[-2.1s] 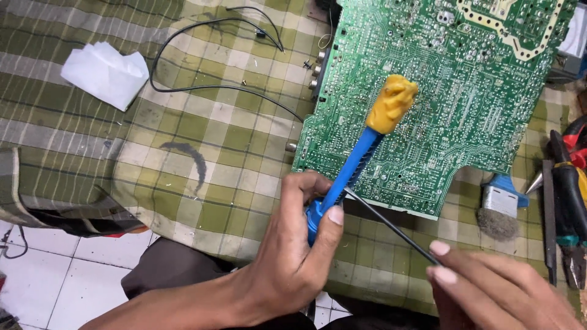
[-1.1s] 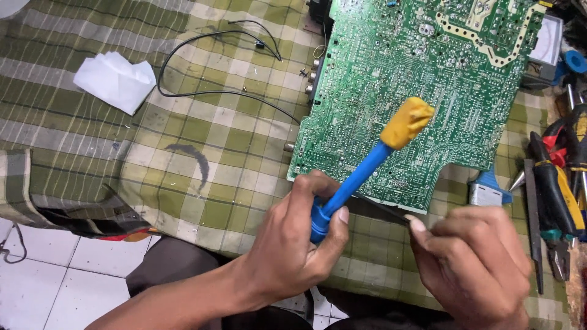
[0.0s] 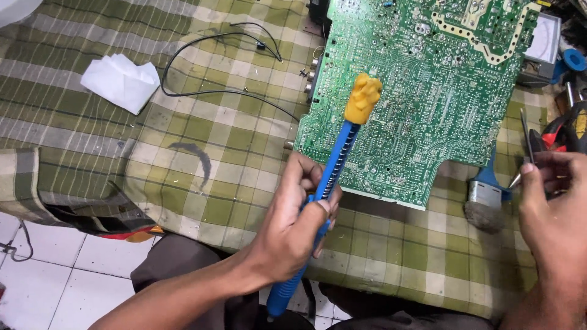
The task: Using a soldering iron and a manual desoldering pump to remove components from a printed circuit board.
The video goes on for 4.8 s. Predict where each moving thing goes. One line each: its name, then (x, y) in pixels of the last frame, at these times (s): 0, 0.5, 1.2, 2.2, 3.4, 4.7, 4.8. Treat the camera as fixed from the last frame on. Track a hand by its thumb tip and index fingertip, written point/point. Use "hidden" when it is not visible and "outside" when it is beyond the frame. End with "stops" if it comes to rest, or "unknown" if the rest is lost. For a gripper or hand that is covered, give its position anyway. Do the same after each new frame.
blue desoldering pump with yellow plunger cap: (316, 206) (345, 255) (330, 265) (324, 264) (316, 187) (414, 69) (419, 78)
thin dark metal screwdriver: (529, 151) (512, 186) stops
left hand: (324, 201)/(319, 190) (365, 259)/(366, 241) (313, 238)/(315, 251) (345, 271)/(337, 254) (326, 235)/(314, 195) (443, 86)/(432, 53) (452, 106)/(438, 66)
right hand: (529, 164)/(543, 156) (416, 236)/(423, 197) outside/(413, 307) (369, 308)/(364, 275) outside outside outside

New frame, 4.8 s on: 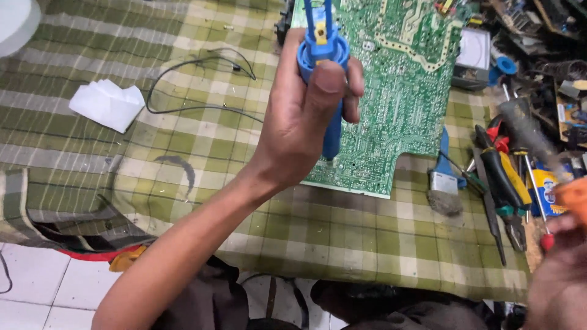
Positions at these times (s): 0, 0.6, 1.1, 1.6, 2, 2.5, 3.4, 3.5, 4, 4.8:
blue desoldering pump with yellow plunger cap: (324, 64) (280, 70) (276, 89) (287, 108) (295, 117) (301, 109) (314, 112) (318, 116) (303, 113) (291, 113)
orange-handled soldering iron: (564, 183) (406, 230) (400, 228) (401, 226) (407, 223) (428, 193) (436, 193) (432, 193) (436, 198) (430, 202)
left hand: (333, 74)/(344, 59) (278, 87)/(304, 75) (256, 84)/(292, 90) (262, 92)/(301, 114) (273, 102)/(307, 114) (283, 100)/(313, 98) (297, 102)/(319, 103) (304, 107)/(324, 104) (283, 104)/(312, 104) (265, 106)/(302, 109)
right hand: outside (433, 253)/(439, 258) (427, 251)/(439, 258) (427, 250)/(441, 258) (431, 244)/(443, 248) (455, 202)/(463, 205) (467, 203)/(471, 197) (461, 205)/(464, 199) (466, 211)/(469, 207) (460, 220)/(468, 213)

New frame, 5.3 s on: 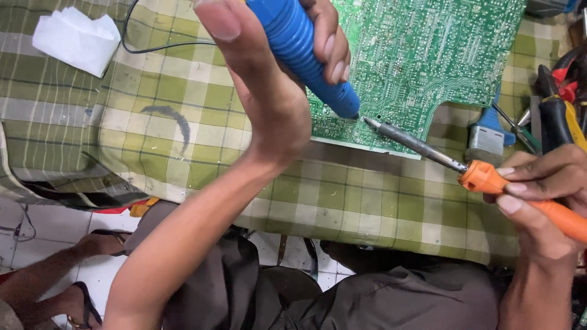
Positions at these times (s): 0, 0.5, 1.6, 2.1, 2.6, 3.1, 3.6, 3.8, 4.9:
blue desoldering pump with yellow plunger cap: (293, 37) (292, 38) (291, 39) (296, 43) (293, 31) (300, 37) (326, 161) (325, 166) (309, 179)
orange-handled soldering iron: (475, 174) (475, 173) (474, 173) (475, 173) (476, 176) outside (532, 60) (507, 71) (427, 105)
left hand: (220, 23)/(316, 46) (217, 19)/(311, 31) (207, 22)/(315, 45) (220, 33)/(317, 29) outside/(312, 19) (285, 76)/outside (311, 151)/(332, 136) (316, 153)/(317, 162) (362, 228)/(316, 184)
right hand: (504, 199)/(521, 194) (507, 197)/(520, 193) (506, 197)/(521, 193) (509, 197)/(519, 192) (506, 198)/(522, 195) outside outside/(550, 137) outside/(535, 154) (445, 179)/(423, 177)

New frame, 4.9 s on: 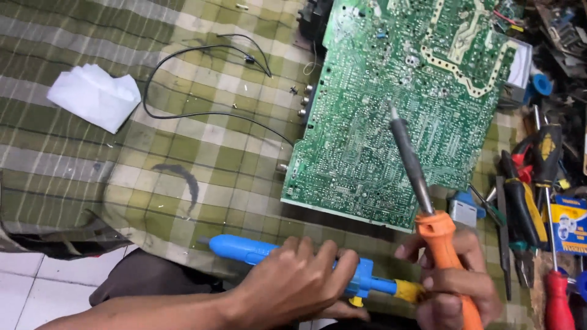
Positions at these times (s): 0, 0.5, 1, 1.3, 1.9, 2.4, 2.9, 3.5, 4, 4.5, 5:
blue desoldering pump with yellow plunger cap: (326, 269) (324, 244) (301, 186) (268, 168) hidden (401, 170) (372, 166) (370, 170) (361, 171) (364, 172) (358, 169)
orange-handled soldering iron: (433, 223) (466, 212) (542, 204) (541, 219) (526, 238) (512, 262) (469, 306) (462, 309) (442, 312) (456, 308) (425, 316)
left hand: (372, 318)/(329, 270) (367, 280)/(321, 241) (335, 220)/(299, 177) (295, 203)/(276, 163) unknown
right hand: (452, 297)/(430, 284) (445, 265)/(447, 257) (572, 254)/(577, 239) outside/(581, 240) (566, 248)/(557, 250) (557, 281)/(559, 284) outside outside outside outside outside

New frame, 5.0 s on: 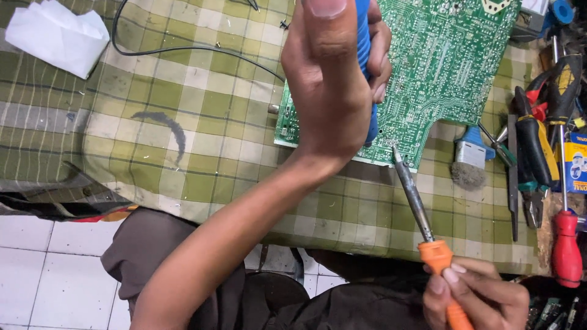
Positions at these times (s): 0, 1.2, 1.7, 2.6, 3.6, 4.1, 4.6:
blue desoldering pump with yellow plunger cap: (361, 46) (383, 55) (395, 53) (402, 44) (346, 272) (341, 314) (369, 279)
orange-handled soldering iron: (434, 250) (422, 250) (422, 250) (462, 253) (558, 258) (492, 275) (549, 266)
left hand: (332, 3)/(373, 25) (351, 29)/(396, 40) (352, 36)/(412, 40) outside (348, 248)/(338, 263) (374, 289)/(354, 310) (408, 271)/(388, 285)
right hand: (441, 270)/(443, 271) (417, 273)/(425, 271) (415, 273)/(424, 272) (482, 283)/(482, 286) outside/(542, 313) outside (503, 309)/(500, 310)

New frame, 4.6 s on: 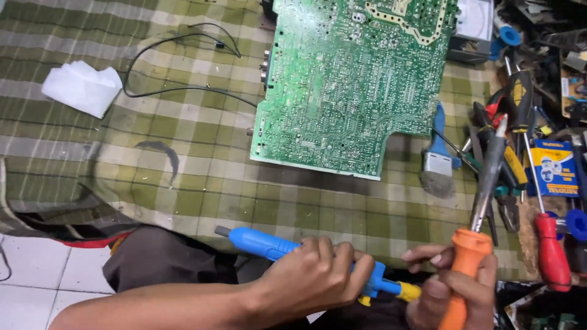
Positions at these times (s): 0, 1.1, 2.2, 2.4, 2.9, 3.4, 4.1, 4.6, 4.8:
blue desoldering pump with yellow plunger cap: (326, 266) (341, 68) (328, 74) (325, 73) (326, 70) (321, 72) (321, 78) (327, 81) (327, 77)
orange-handled soldering iron: (472, 240) (481, 240) (455, 234) (462, 228) (464, 217) (465, 217) (464, 227) (452, 242) (449, 245)
left hand: (359, 256)/(343, 270) (315, 30)/(355, 71) (300, 48)/(347, 68) (295, 50)/(344, 71) (298, 48)/(343, 69) (292, 51)/(337, 68) (293, 54)/(338, 70) (303, 58)/(341, 75) (301, 59)/(341, 75)
right hand: (438, 282)/(439, 285) (514, 276)/(512, 272) (482, 255)/(483, 252) (489, 248)/(489, 242) (491, 232)/(491, 230) (492, 232)/(492, 231) (491, 245)/(494, 247) (471, 265)/(479, 263) (475, 268)/(478, 271)

